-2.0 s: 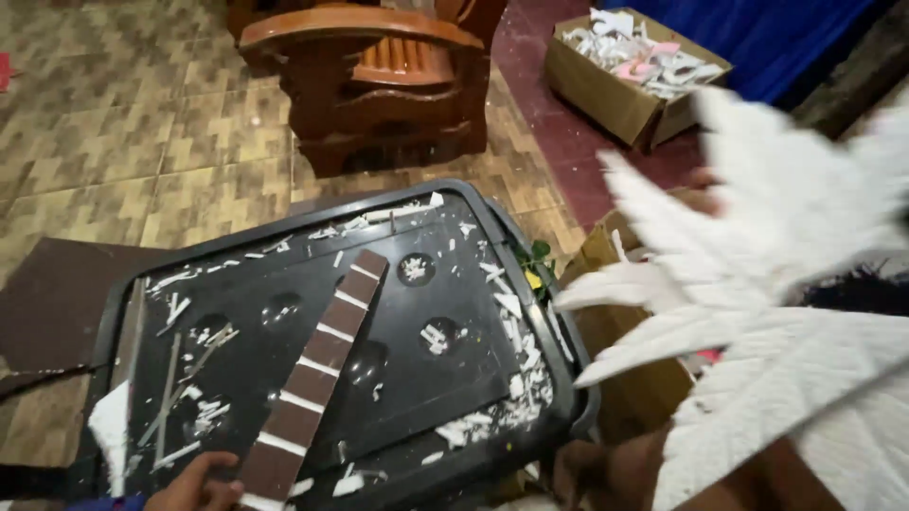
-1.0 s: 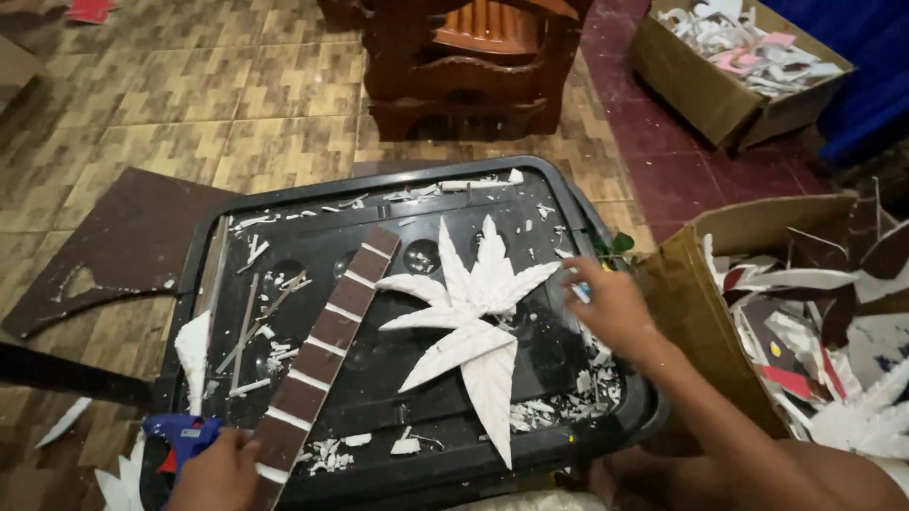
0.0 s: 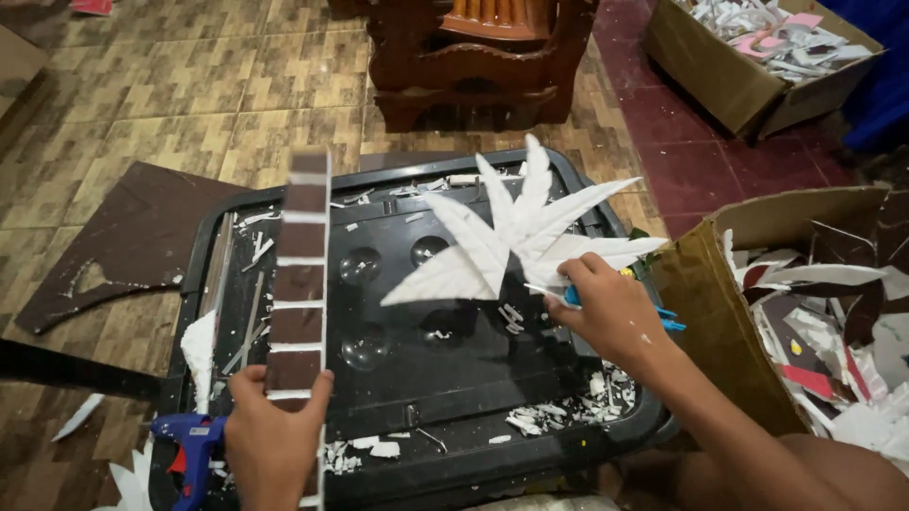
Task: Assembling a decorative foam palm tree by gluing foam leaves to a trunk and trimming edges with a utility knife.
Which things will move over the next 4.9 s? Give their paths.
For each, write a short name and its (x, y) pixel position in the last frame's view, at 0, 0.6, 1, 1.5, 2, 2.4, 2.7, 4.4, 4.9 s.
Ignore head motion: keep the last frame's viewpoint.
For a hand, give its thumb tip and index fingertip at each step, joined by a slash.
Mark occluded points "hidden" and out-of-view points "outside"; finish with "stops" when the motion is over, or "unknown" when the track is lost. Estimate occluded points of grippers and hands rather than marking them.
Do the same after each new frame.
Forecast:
all-white foam palm leaf crown: (508, 244) (601, 132) (526, 186) (521, 191) (520, 196) (527, 188) (529, 192) hidden hidden
brown foam trunk with white stripes: (298, 324) (475, 354) (463, 339) (473, 348) (475, 350) (437, 370) (358, 338) (321, 333) (321, 333)
white foam palm crown with one red leaf: (869, 278) (869, 278) (869, 278) (869, 278) (869, 278) (869, 278) (869, 278) outside outside
blue utility knife: (604, 304) (658, 228) (599, 273) (595, 278) (592, 281) (601, 273) (603, 276) outside outside
left hand: (326, 382)/(267, 377) (434, 468)/(400, 413) (443, 452)/(396, 405) (461, 456)/(413, 420) (467, 456)/(421, 424) (446, 443)/(398, 407) (378, 395)/(319, 385) unknown
right hand: (551, 302)/(567, 276) (612, 223)/(643, 194) (559, 271)/(578, 236) (555, 276)/(573, 239) (560, 282)/(572, 241) (568, 275)/(583, 228) (573, 280)/(587, 235) outside (907, 262)/(905, 252)

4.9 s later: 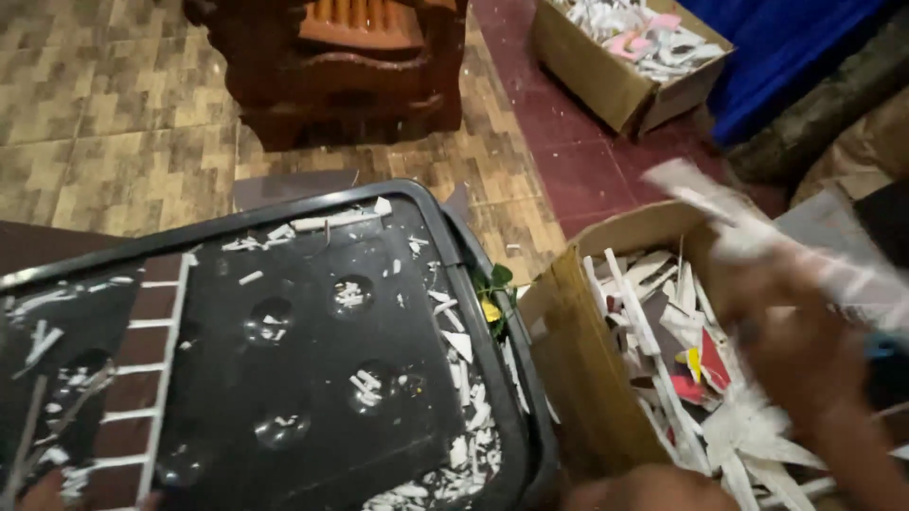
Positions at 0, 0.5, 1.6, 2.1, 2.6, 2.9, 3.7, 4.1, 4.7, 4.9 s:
brown foam trunk with white stripes: (132, 405) (132, 405) (132, 405) (132, 405) (132, 405) (166, 428) (325, 410) (332, 413) (348, 418) (348, 418)
white foam palm crown with one red leaf: (781, 253) (351, 426) outside (263, 468) (273, 462) (325, 413) (427, 279) (410, 279) (391, 298) (391, 301)
blue utility knife: (878, 348) (500, 510) (454, 471) (462, 442) (467, 443) (480, 420) (542, 394) (520, 394) (507, 395) (505, 394)
right hand: (746, 301)/(743, 292) outside (412, 497)/(415, 478) (422, 461)/(423, 451) (423, 468)/(425, 455) (440, 442)/(443, 431) (505, 351)/(504, 339) (485, 356)/(483, 343) (466, 374)/(466, 362) (464, 375)/(464, 365)

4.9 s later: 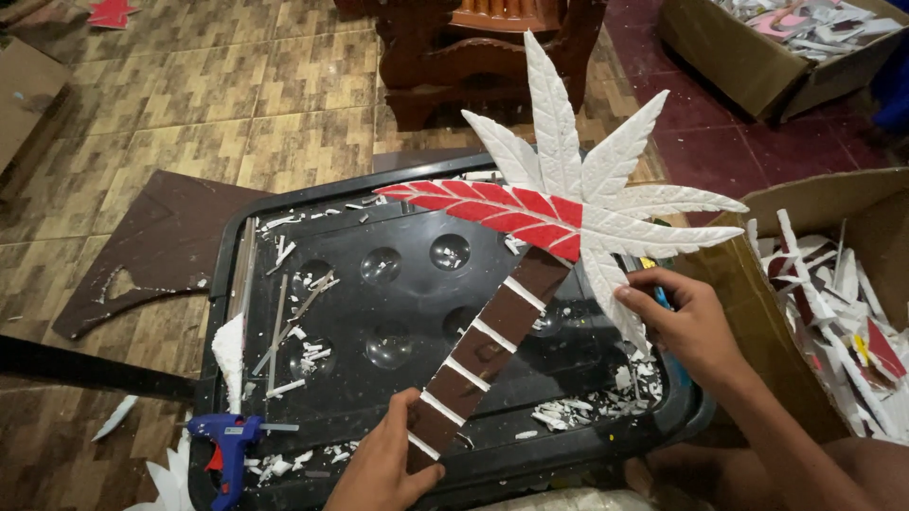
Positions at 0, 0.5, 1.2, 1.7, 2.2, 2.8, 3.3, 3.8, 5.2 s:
brown foam trunk with white stripes: (484, 349) (488, 350) (512, 333) (524, 355) (515, 385) (514, 403) (519, 371) (545, 361) (640, 332)
white foam palm crown with one red leaf: (579, 213) (592, 207) (638, 188) (635, 186) (590, 235) (567, 245) (612, 206) (597, 134) (733, 194)
blue utility knife: (666, 315) (673, 342) (680, 360) (681, 336) (691, 304) (664, 312) (704, 288) (645, 305) hidden
left hand: (435, 475)/(421, 398) (431, 470)/(412, 394) (454, 473)/(448, 412) (455, 485)/(459, 427) (483, 482)/(477, 400) (498, 412)/(509, 357) (520, 357)/(528, 298) (555, 343)/(559, 270) (634, 444)/(642, 325)
right hand: (624, 296)/(620, 291) (647, 288)/(639, 282) (689, 273)/(665, 277) (661, 284)/(648, 278) (649, 308)/(640, 303) (630, 314)/(628, 320) (660, 285)/(652, 260) (654, 259)/(627, 249) (633, 261)/(606, 248)

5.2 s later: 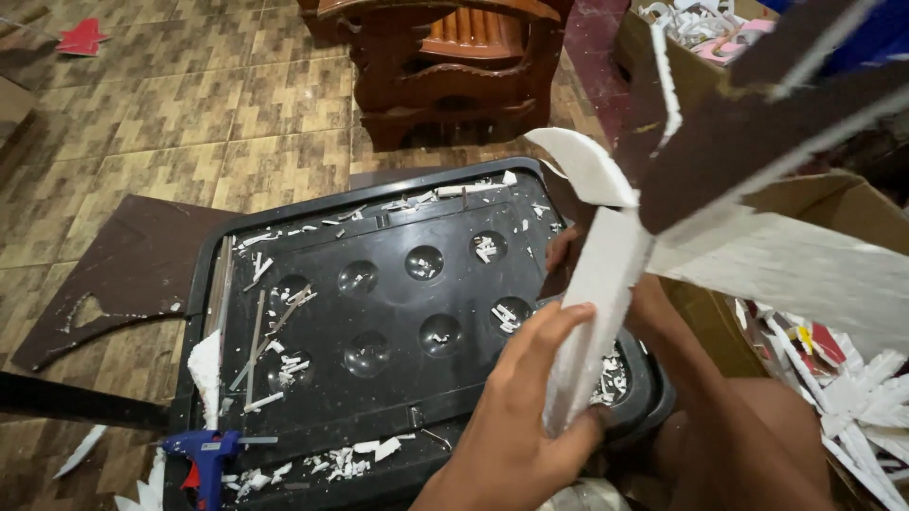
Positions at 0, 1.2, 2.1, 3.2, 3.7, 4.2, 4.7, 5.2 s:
brown foam trunk with white stripes: (589, 319) (468, 369) (459, 391) (465, 396) stops
white foam palm crown with one red leaf: (668, 199) (453, 173) (441, 190) (443, 192) (443, 196) stops
blue utility knife: hidden (656, 264) (613, 292) (613, 297) (616, 303) stops
left hand: (590, 422)/(591, 314) (427, 221)/(431, 230) (419, 248)/(428, 251) (430, 254)/(421, 240) (422, 262)/(411, 240) (422, 270)/(406, 241) (422, 273)/(401, 243) (428, 276)/(407, 247)
right hand: (590, 264)/(567, 253) (668, 218)/(634, 214) (565, 247)/(561, 253) (563, 258)/(555, 268) (568, 268)/(558, 276) (569, 267)/(558, 279) stops

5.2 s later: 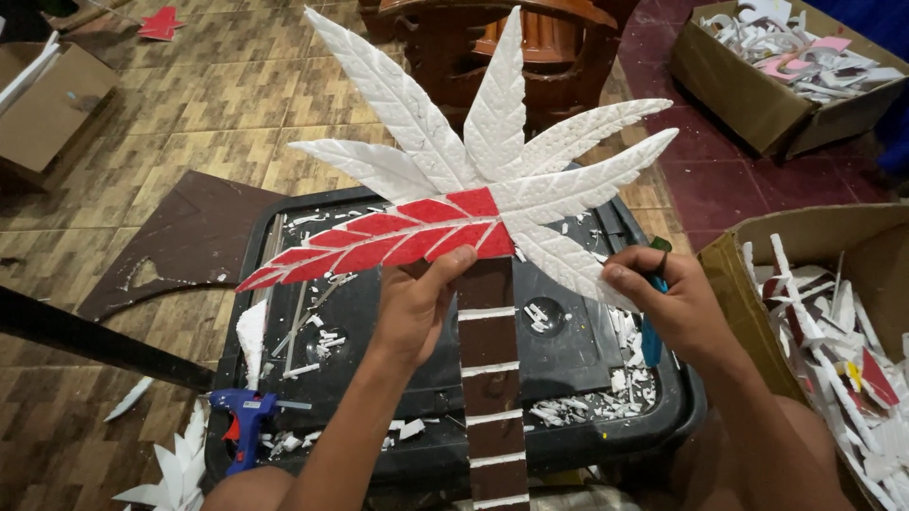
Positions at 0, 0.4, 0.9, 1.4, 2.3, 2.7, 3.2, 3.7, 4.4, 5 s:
brown foam trunk with white stripes: (491, 390) (486, 386) (436, 383) (437, 380) (432, 376) (400, 370) (403, 377) (411, 377) (429, 376) (473, 373)
white foam palm crown with one red leaf: (489, 197) (475, 197) (386, 195) (386, 188) (375, 180) (323, 197) (318, 218) (336, 214) (355, 201) (413, 168)
blue utility knife: (653, 312) (662, 319) (667, 322) (665, 323) (656, 324) (659, 340) (656, 344) (595, 381) (504, 437) (554, 450)
left hand: (468, 266)/(449, 238) (466, 255)/(444, 231) (397, 234)/(372, 224) (384, 226)/(364, 215) (361, 220)/(367, 213) (336, 243)/(436, 196) (351, 258)/(461, 202) (353, 257)/(465, 205) (377, 234)/(437, 202) (397, 225)/(392, 225)
right hand: (610, 273)/(596, 285) (639, 255)/(618, 270) (642, 253)/(626, 267) (632, 257)/(618, 269) (611, 268)/(600, 280) (608, 280)/(597, 292) (602, 284)/(594, 295) (525, 352)/(525, 363) (459, 496)/(449, 426) (509, 375)/(506, 368)

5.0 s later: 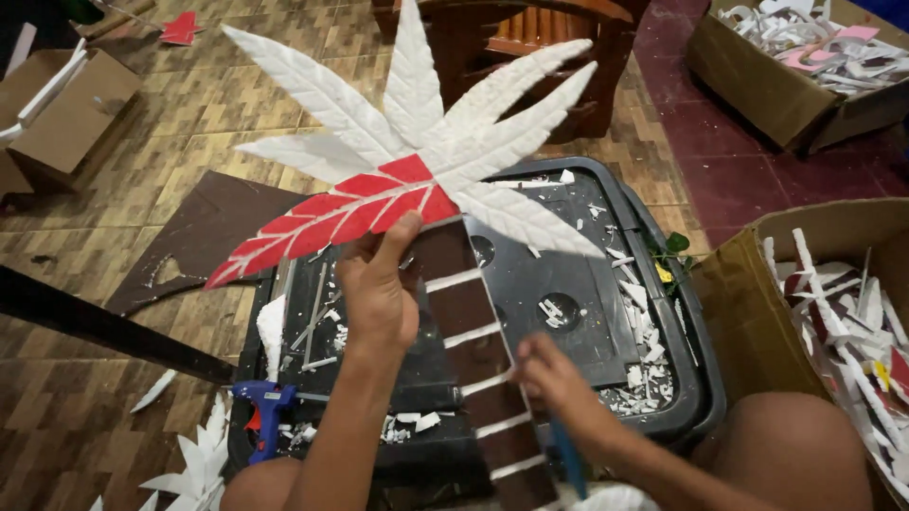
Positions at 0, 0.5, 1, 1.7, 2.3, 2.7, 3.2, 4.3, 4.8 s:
brown foam trunk with white stripes: (484, 369) (479, 373) (489, 375) (502, 377) (506, 379) (506, 380) (501, 383) (537, 379) (573, 384)
white foam palm crown with one red leaf: (422, 165) (436, 167) (442, 167) (441, 174) (438, 175) (441, 180) (432, 189) (430, 232) (441, 258)
blue utility knife: (567, 447) (599, 398) (580, 395) (565, 387) (567, 386) (566, 387) (563, 381) (583, 390) (614, 410)
left hand: (407, 222)/(402, 222) (418, 226)/(412, 224) (422, 232)/(423, 225) (436, 235)/(428, 229) (423, 237)/(428, 234) (423, 238)/(431, 237) (412, 239)/(412, 235) (406, 270)/(415, 268) (252, 440)/(250, 431)
right hand: (521, 372)/(517, 365) (575, 346)/(573, 319) (530, 346)/(531, 319) (520, 360)/(518, 330) (521, 362)/(516, 335) (520, 363)/(516, 334) (514, 368)/(510, 341) (557, 331)/(561, 319) (594, 348)/(601, 338)

